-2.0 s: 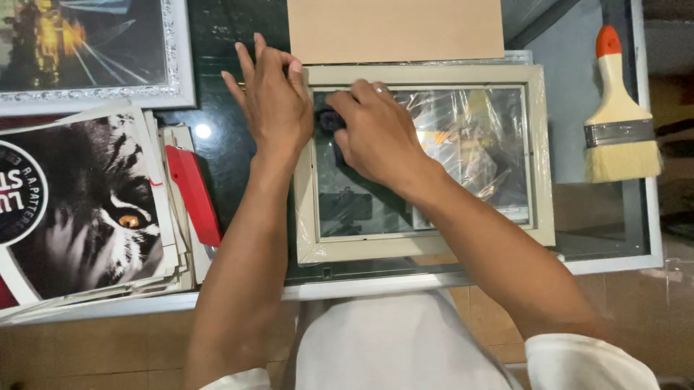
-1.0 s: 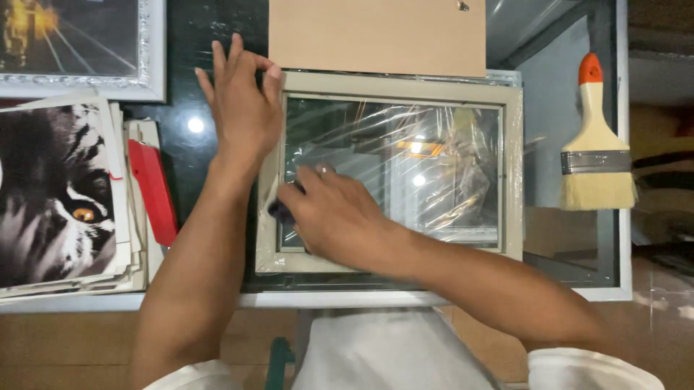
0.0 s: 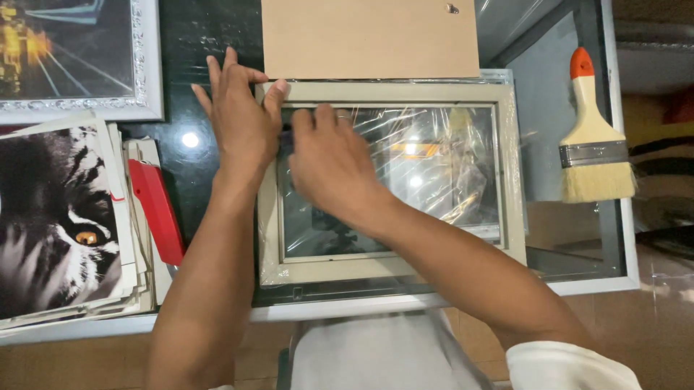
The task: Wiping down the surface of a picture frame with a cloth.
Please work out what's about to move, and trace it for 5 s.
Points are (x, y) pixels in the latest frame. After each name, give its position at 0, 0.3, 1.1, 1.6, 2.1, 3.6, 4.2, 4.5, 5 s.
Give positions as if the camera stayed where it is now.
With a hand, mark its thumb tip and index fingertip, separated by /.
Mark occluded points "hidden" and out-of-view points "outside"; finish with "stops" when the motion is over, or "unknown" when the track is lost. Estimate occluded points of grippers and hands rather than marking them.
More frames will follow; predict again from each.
dark blue cloth: (416, 136) (410, 137) (461, 162) (418, 158) (424, 185) (287, 109) (456, 114) (486, 115) (307, 137)
left hand: (282, 88)/(263, 87) (279, 87)/(261, 85) (285, 84)/(269, 83) (289, 84)/(267, 81) (417, 201)/(407, 150) (301, 140)/(283, 110) (473, 158)/(461, 127) (502, 158)/(480, 123) (307, 172)/(295, 124)
right hand: (307, 154)/(308, 127) (413, 145)/(413, 114) (461, 174)/(466, 143) (420, 177)/(410, 136) (439, 188)/(440, 155) (494, 69)/(493, 74) (482, 78)/(482, 92) (480, 87)/(480, 92) (479, 86)/(480, 91)

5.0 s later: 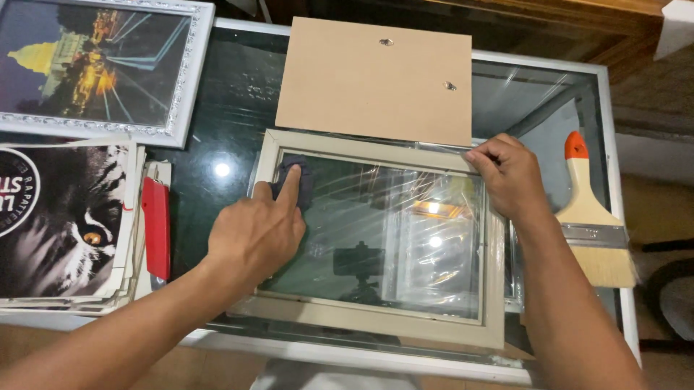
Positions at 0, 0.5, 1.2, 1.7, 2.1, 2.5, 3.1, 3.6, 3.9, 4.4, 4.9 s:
dark blue cloth: (295, 181) (419, 192) (320, 164) (367, 171) (467, 184) (345, 199) (425, 214) (373, 219) (304, 242) (478, 289) (388, 259)
cream picture frame in plastic wrap: (374, 234) (372, 234) (376, 231) (373, 237) (372, 236) (373, 237) (371, 240) (374, 238) (372, 237) (378, 250) (357, 227)
left hand: (288, 212)/(287, 168) (427, 226)/(412, 200) (333, 191)/(313, 178) (382, 204)/(360, 181) (482, 220)/(462, 190) (348, 225)/(331, 192) (432, 231)/(428, 198) (374, 235)/(366, 210) (304, 284)/(306, 221) (464, 313)/(490, 292) (375, 288)/(402, 268)
right hand: (467, 156)/(469, 161) (466, 155)/(468, 162) (468, 157)/(471, 160) (464, 157)/(467, 161) (464, 157)/(467, 161) (465, 159)/(467, 163) (462, 160)/(466, 165) (466, 157)/(471, 163) (465, 157)/(468, 163) (463, 157)/(468, 163) (449, 174)/(452, 156)

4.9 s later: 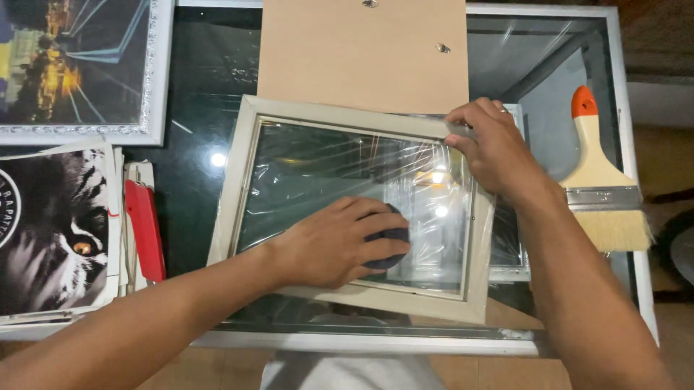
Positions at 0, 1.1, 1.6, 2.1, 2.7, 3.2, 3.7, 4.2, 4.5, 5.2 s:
dark blue cloth: (388, 238) (412, 240) (396, 261) (371, 243) (411, 271) (361, 237) (403, 222) (383, 189) (473, 193) (343, 167)
cream picture frame in plastic wrap: (356, 207) (369, 221) stops
left hand: (377, 269)/(403, 246) (408, 268)/(419, 241) (403, 290)/(402, 258) (376, 268)/(373, 241) (402, 298)/(421, 268) (363, 265)/(366, 237) (403, 249)/(409, 221) (387, 215)/(383, 185) (474, 206)/(470, 175) (353, 177)/(342, 152)
right hand: (447, 142)/(449, 122) (441, 148)/(435, 126) stops

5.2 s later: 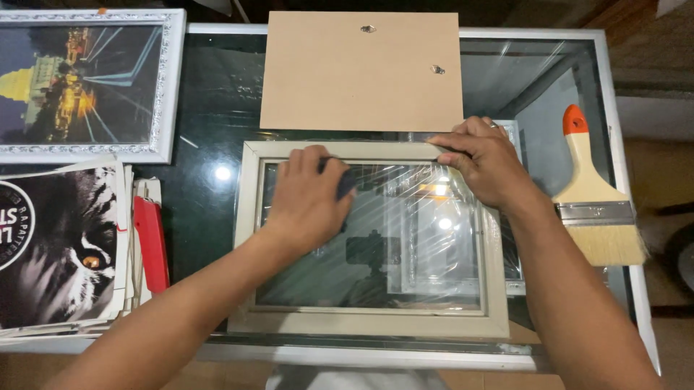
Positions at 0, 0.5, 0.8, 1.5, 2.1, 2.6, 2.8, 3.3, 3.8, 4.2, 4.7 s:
dark blue cloth: (342, 184) (441, 189) (297, 189) (462, 196) (342, 200) (471, 204) (395, 208) (391, 200) (429, 226) (309, 230) (475, 234)
left hand: (351, 194)/(341, 170) (445, 208)/(435, 179) (308, 198)/(295, 172) (465, 204)/(451, 188) (350, 209)/(341, 186) (471, 219)/(457, 195) (397, 227)/(394, 198) (398, 221)/(389, 196) (433, 249)/(427, 219) (322, 247)/(316, 215) (471, 253)/(473, 224)

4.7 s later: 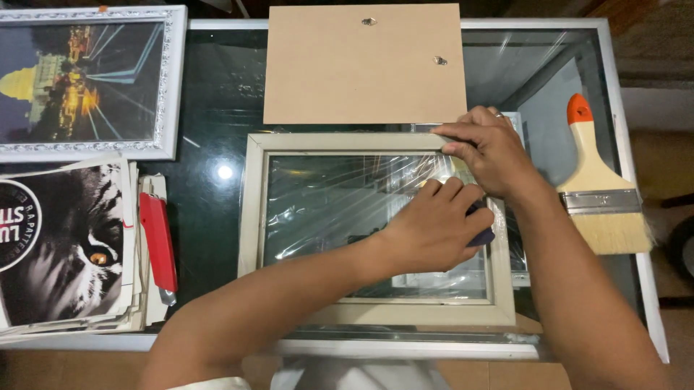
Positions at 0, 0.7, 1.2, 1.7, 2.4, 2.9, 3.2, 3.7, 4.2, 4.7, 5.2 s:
dark blue cloth: (479, 225) (326, 256) (478, 274) (299, 256) (461, 238) (315, 237) (434, 220) (407, 227) (365, 208) (434, 208) (335, 192)
left hand: (476, 244)/(477, 215) (323, 279)/(339, 271) (478, 280)/(485, 281) (290, 279)/(304, 273) (453, 256)/(465, 248) (307, 259)/(323, 249) (424, 241)/(443, 229) (401, 249)/(414, 233) (364, 232)/(369, 212) (430, 231)/(446, 207) (342, 214)/(342, 193)

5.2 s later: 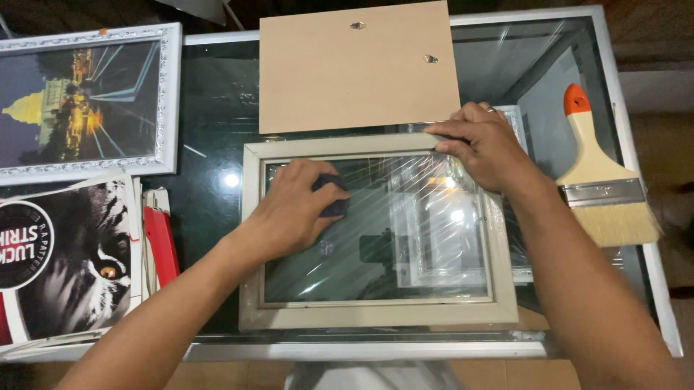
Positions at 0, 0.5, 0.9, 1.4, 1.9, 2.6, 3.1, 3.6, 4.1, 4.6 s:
dark blue cloth: (332, 196) (452, 182) (286, 185) (299, 225) (437, 241) (305, 233) (463, 185) (333, 211) (425, 183) (379, 193)
left hand: (340, 218)/(339, 197) (450, 204)/(453, 177) (303, 199)/(284, 180) (313, 233)/(291, 217) (436, 268)/(440, 249) (318, 249)/(303, 228) (466, 211)/(459, 182) (345, 233)/(335, 206) (431, 208)/(424, 181) (390, 216)/(381, 187)

